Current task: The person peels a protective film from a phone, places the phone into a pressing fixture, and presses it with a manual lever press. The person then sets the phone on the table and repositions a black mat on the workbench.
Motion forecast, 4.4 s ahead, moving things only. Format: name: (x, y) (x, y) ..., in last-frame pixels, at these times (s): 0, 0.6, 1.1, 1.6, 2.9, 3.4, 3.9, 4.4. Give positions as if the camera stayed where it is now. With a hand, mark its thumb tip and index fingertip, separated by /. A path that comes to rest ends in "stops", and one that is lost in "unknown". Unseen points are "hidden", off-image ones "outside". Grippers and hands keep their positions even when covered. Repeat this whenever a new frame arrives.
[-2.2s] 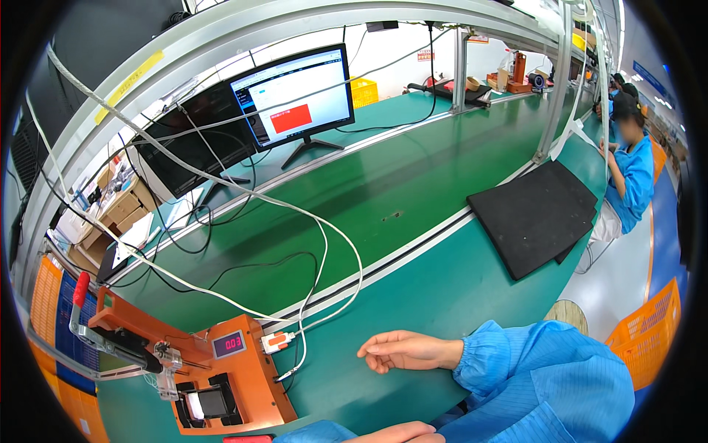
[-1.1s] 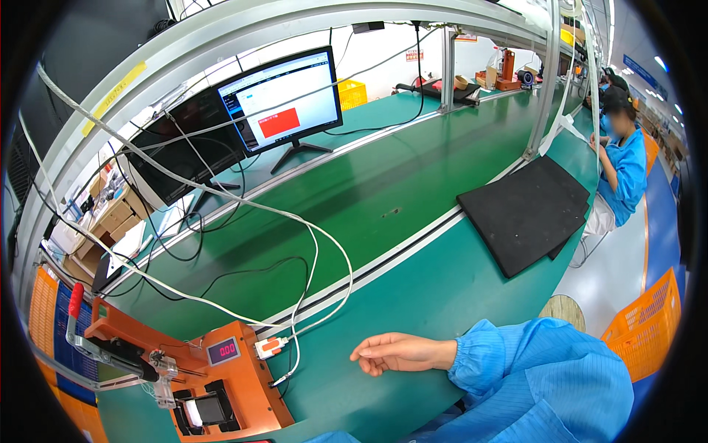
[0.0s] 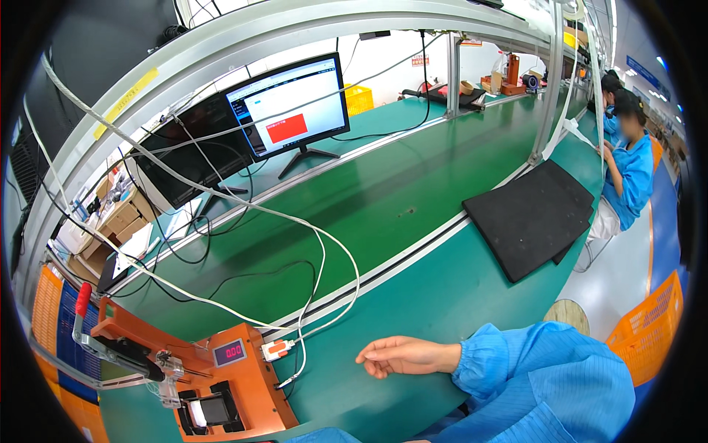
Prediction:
left hand: outside outside/(481, 431) outside/(502, 430) outside/(479, 428) outside outside outside outside/(473, 421)

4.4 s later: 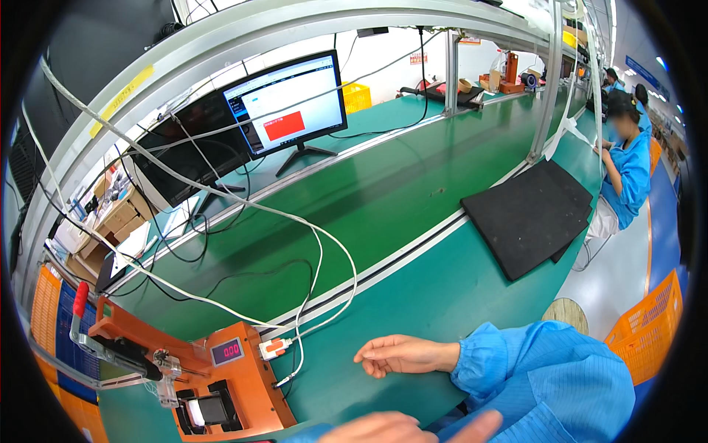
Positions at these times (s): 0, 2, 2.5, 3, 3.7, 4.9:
left hand: outside/(472, 423) outside outside outside/(480, 438) outside outside

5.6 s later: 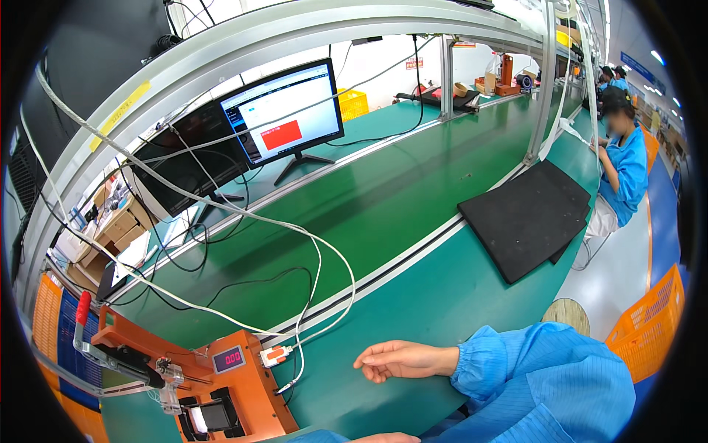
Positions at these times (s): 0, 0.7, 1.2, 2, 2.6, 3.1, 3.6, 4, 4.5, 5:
left hand: outside outside (436, 316)/(434, 315) (429, 339)/(426, 321) (425, 366)/(379, 360) (422, 363)/(401, 377) (426, 356)/(411, 365) (422, 341)/(412, 326) (413, 342)/(409, 333) (393, 346)/(376, 324)
right hand: (369, 358)/(355, 368) (365, 358)/(351, 366) (381, 289)/(356, 290) (377, 315)/(352, 312) (366, 361)/(348, 325) (395, 405)/(364, 398) (393, 386)/(355, 367) (379, 335)/(361, 314) (379, 334)/(368, 326) (361, 344)/(354, 330)

